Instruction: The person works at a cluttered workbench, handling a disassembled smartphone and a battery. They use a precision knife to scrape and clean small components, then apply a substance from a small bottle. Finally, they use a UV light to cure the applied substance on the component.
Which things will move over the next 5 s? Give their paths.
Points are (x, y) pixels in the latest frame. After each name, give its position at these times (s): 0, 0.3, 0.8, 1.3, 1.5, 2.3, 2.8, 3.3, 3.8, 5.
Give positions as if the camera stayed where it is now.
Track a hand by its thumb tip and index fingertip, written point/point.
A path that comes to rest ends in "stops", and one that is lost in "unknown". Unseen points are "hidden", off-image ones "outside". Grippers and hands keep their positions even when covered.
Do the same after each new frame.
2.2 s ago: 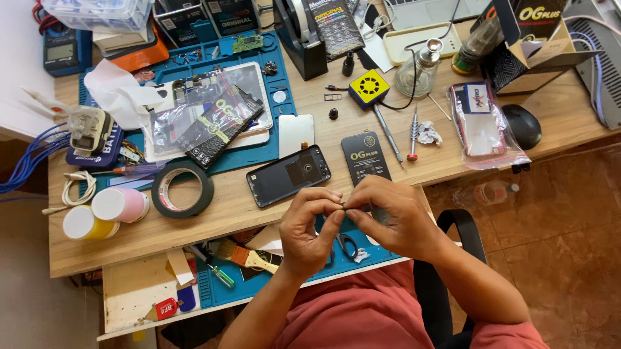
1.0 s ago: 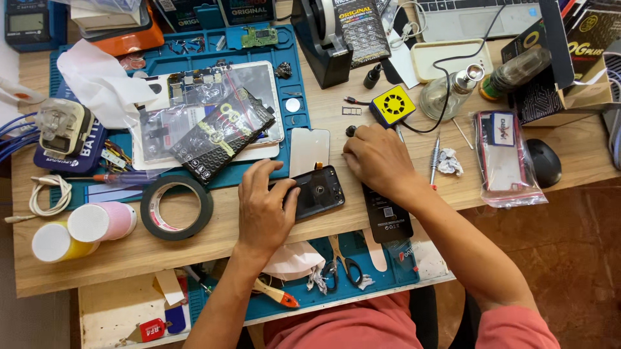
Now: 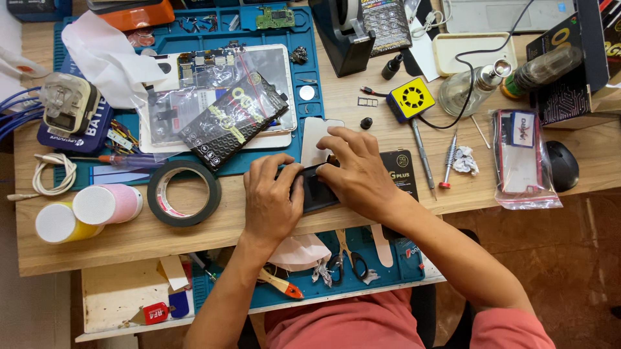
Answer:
dark smartphone back housing: (307, 191) (306, 192) (305, 192) (310, 193) (313, 193) (322, 205) (331, 216) (331, 218) (329, 223) (332, 240)
silver-backed phone display panel: (319, 153) (319, 153) (319, 153) (319, 153) (319, 153) (319, 153) (319, 153) (319, 153) (319, 153) (326, 180)
left hand: (300, 176)/(302, 170) (299, 175)/(300, 169) (308, 180)/(304, 176) (312, 179)/(313, 180) (315, 181)/(317, 180) (312, 183)/(312, 187) (321, 192)/(322, 191) (322, 195)/(324, 194) (322, 203)/(321, 200) (323, 217)/(324, 215)
right hand: (319, 170)/(324, 171) (316, 167)/(323, 172) (318, 170)/(324, 172) (324, 179)/(327, 178) (324, 178)/(327, 179) (336, 185)/(340, 185) (339, 189)/(342, 188) (337, 191)/(341, 189) (334, 194)/(342, 196) (337, 214)/(339, 214)

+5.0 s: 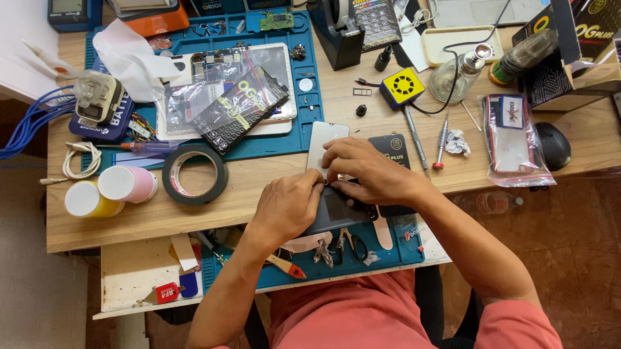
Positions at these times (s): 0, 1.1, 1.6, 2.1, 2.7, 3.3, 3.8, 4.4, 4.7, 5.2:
dark smartphone back housing: (328, 210) (332, 213) (330, 202) (309, 188) (354, 173) (370, 177) (366, 173) (359, 145) (358, 139) (350, 145)
silver-backed phone display panel: (324, 163) (335, 173) stops
left hand: (318, 186)/(320, 187) (322, 187)/(325, 188) (316, 178)/(320, 180) (289, 171)/(291, 173) (340, 150)/(338, 150) (363, 150)/(365, 154) (359, 145)/(361, 151) (356, 115)/(357, 120) (352, 112)/(353, 117) (345, 116)/(348, 122)
right hand: (331, 184)/(332, 183) (339, 185)/(337, 186) (344, 175)/(343, 173) (368, 140)/(365, 149) (393, 144)/(392, 139) (383, 152)/(383, 146) (379, 151)/(379, 148) (389, 126)/(386, 124) (387, 116)/(387, 113) (370, 127)/(374, 123)

